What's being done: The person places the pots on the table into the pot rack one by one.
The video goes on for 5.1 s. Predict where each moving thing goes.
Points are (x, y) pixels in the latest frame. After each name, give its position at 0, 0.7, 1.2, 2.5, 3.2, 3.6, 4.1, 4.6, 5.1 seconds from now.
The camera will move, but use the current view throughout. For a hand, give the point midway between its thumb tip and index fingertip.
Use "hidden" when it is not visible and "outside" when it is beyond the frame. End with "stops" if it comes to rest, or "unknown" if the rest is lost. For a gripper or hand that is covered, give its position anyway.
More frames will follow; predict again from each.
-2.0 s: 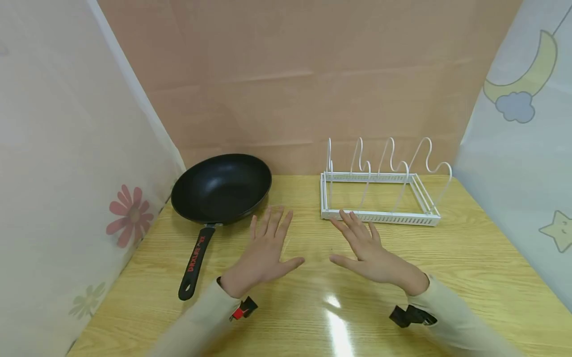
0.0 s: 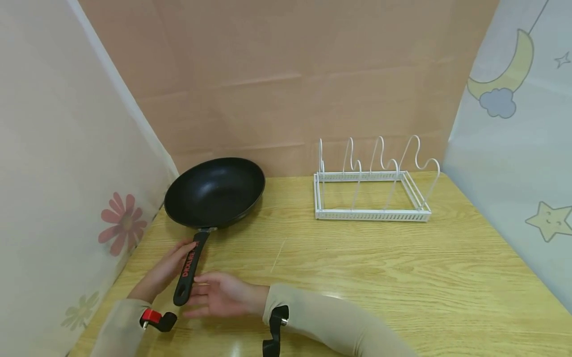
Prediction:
black wok with a long handle: (214, 196) (215, 196) (216, 196) (216, 174) (219, 161) (220, 154) (225, 141) (240, 134) (248, 127)
left hand: (196, 243) (217, 237) (224, 233) (234, 214) (251, 205) (260, 202) (270, 205) (282, 204) (294, 200)
right hand: (186, 285) (194, 287) (202, 288) (223, 266) (250, 264) (266, 258) (284, 253) (294, 251) (306, 242)

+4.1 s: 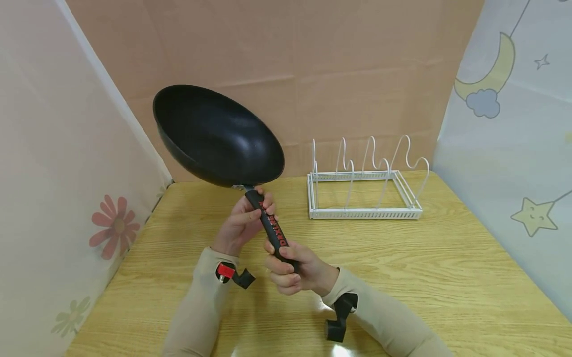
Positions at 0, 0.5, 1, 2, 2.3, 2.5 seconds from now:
black wok with a long handle: (219, 142) (234, 135) (242, 128) (290, 94) (315, 89) (328, 86)
left hand: (264, 204) (277, 203) (289, 199) (335, 192) (353, 189) (363, 188)
right hand: (279, 252) (290, 250) (301, 241) (343, 238) (357, 237) (367, 236)

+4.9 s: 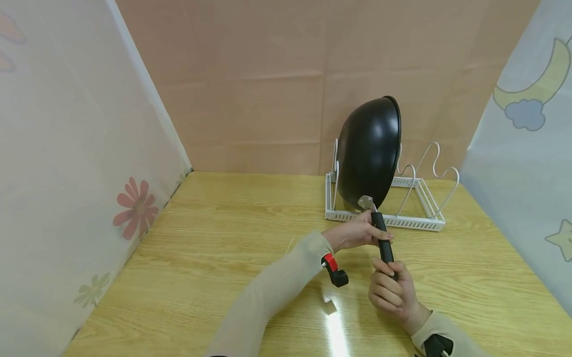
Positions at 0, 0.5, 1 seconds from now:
right hand: (400, 272) (397, 276) (383, 273)

